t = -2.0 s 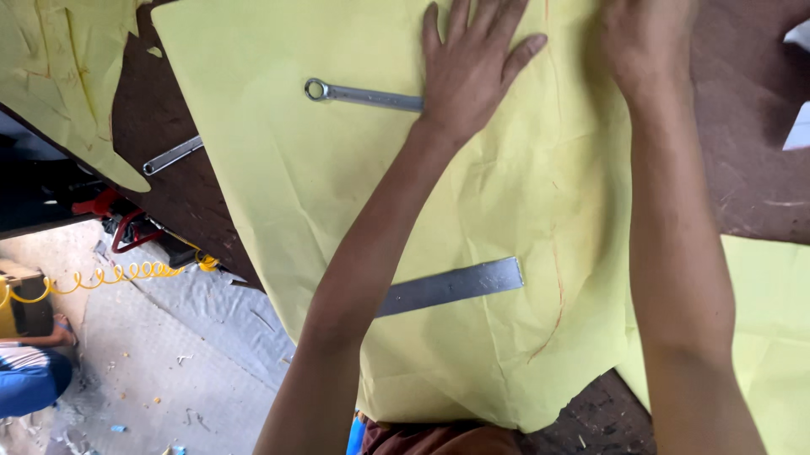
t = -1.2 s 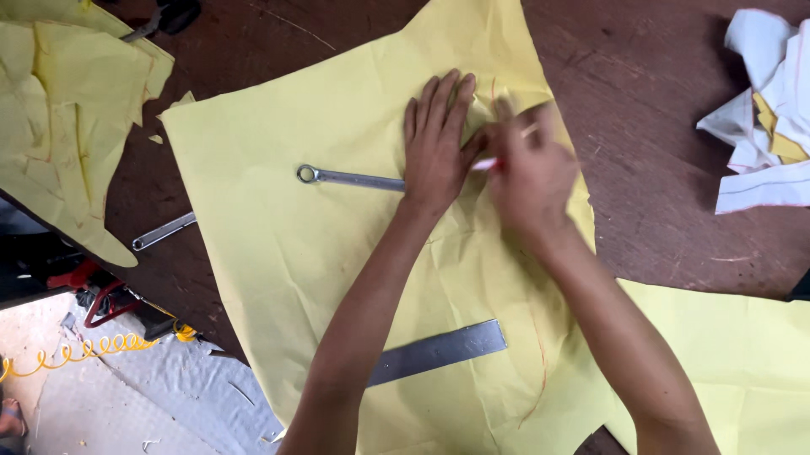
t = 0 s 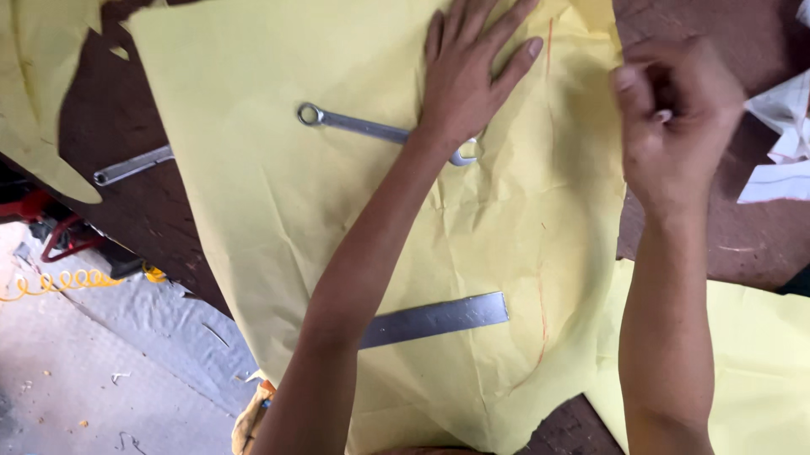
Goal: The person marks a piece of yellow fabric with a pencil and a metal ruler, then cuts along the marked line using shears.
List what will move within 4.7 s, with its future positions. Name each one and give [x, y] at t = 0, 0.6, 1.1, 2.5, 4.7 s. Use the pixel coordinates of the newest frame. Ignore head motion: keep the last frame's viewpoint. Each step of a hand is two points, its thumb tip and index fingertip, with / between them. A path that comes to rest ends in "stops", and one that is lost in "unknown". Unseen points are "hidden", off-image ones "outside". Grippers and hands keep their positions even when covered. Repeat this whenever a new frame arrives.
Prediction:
red marking pencil: [662, 116] [579, 105] [563, 49] [544, 14] [575, 35]
left hand: [539, 47]/outside [539, 44]/[520, 7] [532, 47]/[522, 19] [539, 59]/outside unknown
right hand: [622, 77]/[632, 66] [594, 110]/[588, 96] [592, 71]/[579, 50] [567, 32]/[559, 20] [606, 36]/[598, 23]

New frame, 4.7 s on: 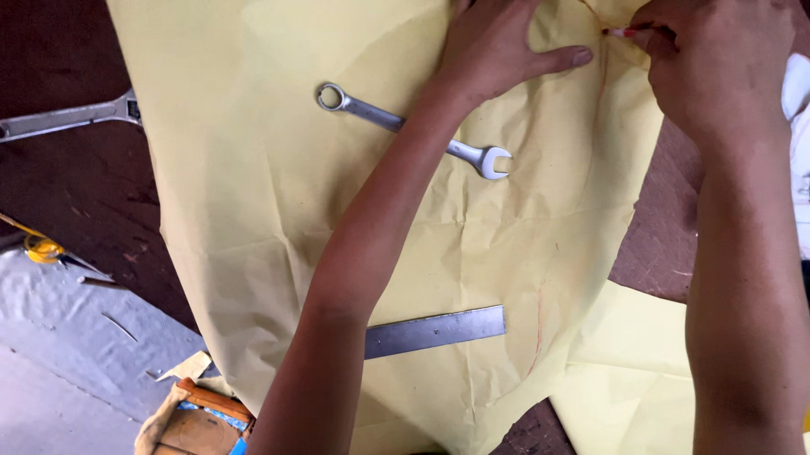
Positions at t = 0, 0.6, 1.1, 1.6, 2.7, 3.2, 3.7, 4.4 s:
large yellow fabric sheet: hidden hidden [404, 167] [396, 167] hidden hidden [372, 206] [374, 228]
red marking pencil: [628, 33] [624, 58] [609, 4] hidden [601, 40] [614, 127] [551, 298] [569, 256]
right hand: [660, 41]/[657, 26] [645, 76]/[643, 60] [626, 23]/[623, 15] [614, 6]/outside [622, 47]/[621, 41] [625, 140]/[627, 127] [519, 307]/[534, 285] [568, 268]/[586, 239]

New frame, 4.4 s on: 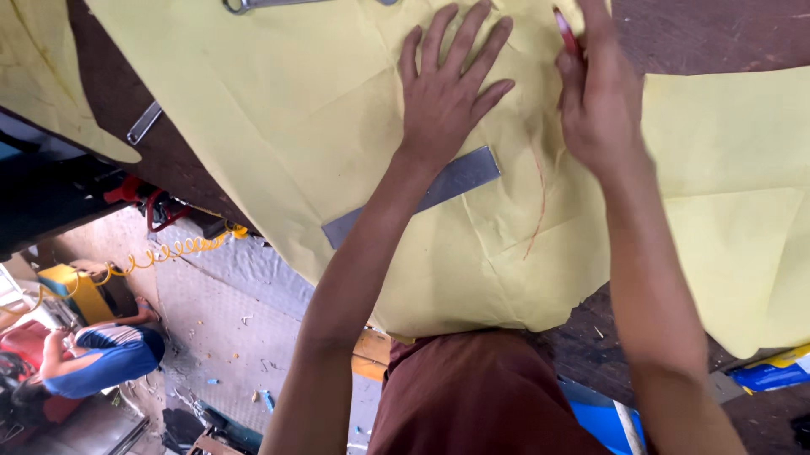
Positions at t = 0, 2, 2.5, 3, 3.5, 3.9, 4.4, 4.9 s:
large yellow fabric sheet: [367, 101] hidden hidden [357, 122] [361, 136] [370, 151] [391, 140] [346, 101]
red marking pencil: [568, 38] [508, 76] [509, 98] [521, 104] [532, 160] [531, 222] [569, 286] [483, 275]
right hand: [575, 56]/[580, 3] [554, 80]/[526, 86] [560, 96]/[524, 96] [554, 120]/[527, 116] [536, 179]/[518, 152] [504, 203]/[527, 182] [558, 250]/[561, 253] [453, 277]/[461, 274]

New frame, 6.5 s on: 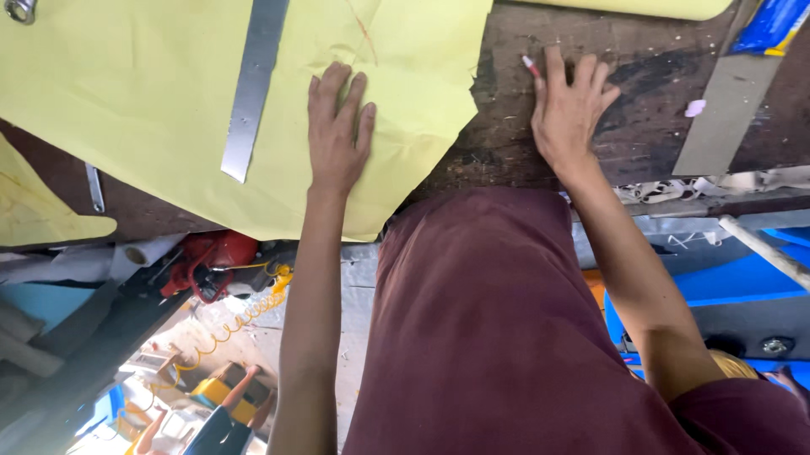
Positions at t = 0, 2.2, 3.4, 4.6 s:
large yellow fabric sheet: [234, 82] [331, 114] [320, 142] [304, 133]
red marking pencil: [534, 70] [488, 92] stops
black tailor's shears: hidden hidden [466, 205] [427, 184]
left hand: [369, 108]/[360, 78] [405, 107]/[373, 69] [373, 113]/[367, 89] [365, 120]/[366, 83]

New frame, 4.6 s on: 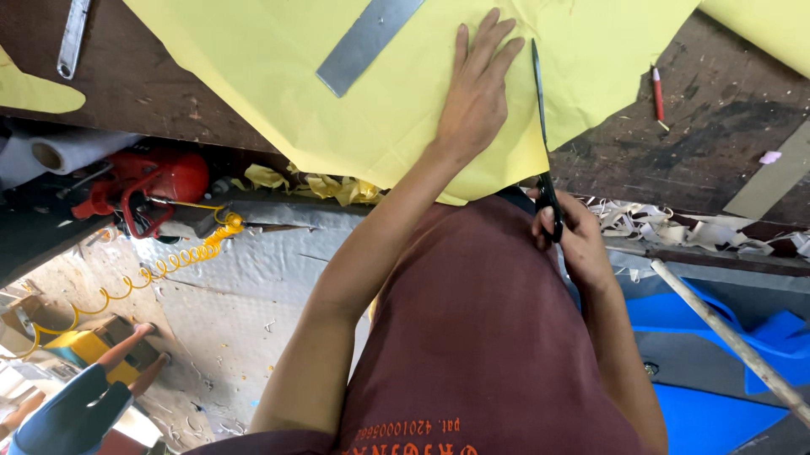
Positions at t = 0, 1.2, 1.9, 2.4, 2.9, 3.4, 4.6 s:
large yellow fabric sheet: [418, 70] [407, 75] [352, 22] [340, 2] [328, 23] [423, 73] [423, 61]
black tailor's shears: [547, 171] [635, 198] [683, 124] [697, 120] stops
left hand: [492, 80]/[517, 39] [520, 79]/[530, 16] [464, 37]/[490, 20] [467, 12]/[499, 15] [459, 19]/[479, 24] unknown
right hand: [542, 207]/[530, 195] [655, 256]/[626, 241] [648, 183]/[680, 167] [550, 47]/[535, 18] [540, 54]/[531, 25] [457, 111]/[446, 77] [434, 110]/[432, 85]

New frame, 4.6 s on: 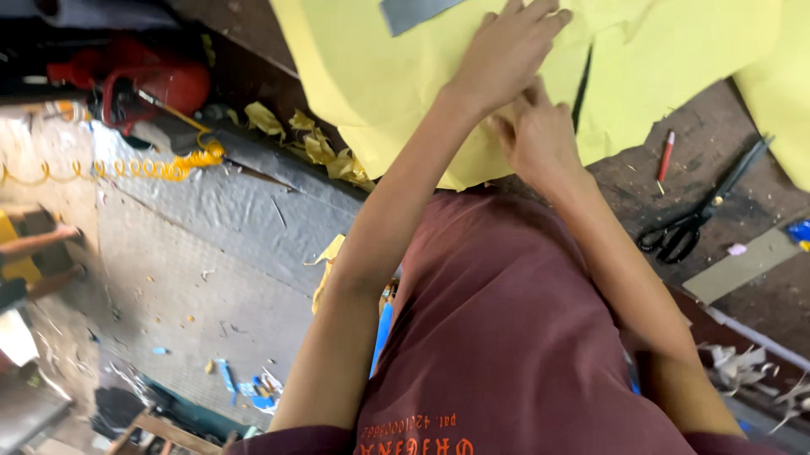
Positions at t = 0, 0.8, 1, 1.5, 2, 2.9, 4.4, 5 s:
large yellow fabric sheet: [506, 63] [471, 25] [464, 26] outside [469, 1] [489, 4] outside outside
red marking pencil: [666, 157] [656, 140] [662, 122] [689, 116] [719, 109] [638, 61] [642, 42] [651, 31]
left hand: [532, 51]/[560, 12] [531, 48]/[575, 25] [533, 48]/[581, 25] [554, 52]/[590, 34] [539, 51]/[597, 36] [552, 58]/[605, 45] [561, 63]/[609, 29] [554, 68]/[613, 25]
right hand: [501, 116]/[508, 91] [649, 140]/[656, 136] [671, 105]/[654, 116] [661, 62]/[663, 78] [686, 101]/[687, 116] [619, 77]/[630, 58] [629, 58]/[632, 41] [640, 49]/[640, 33]

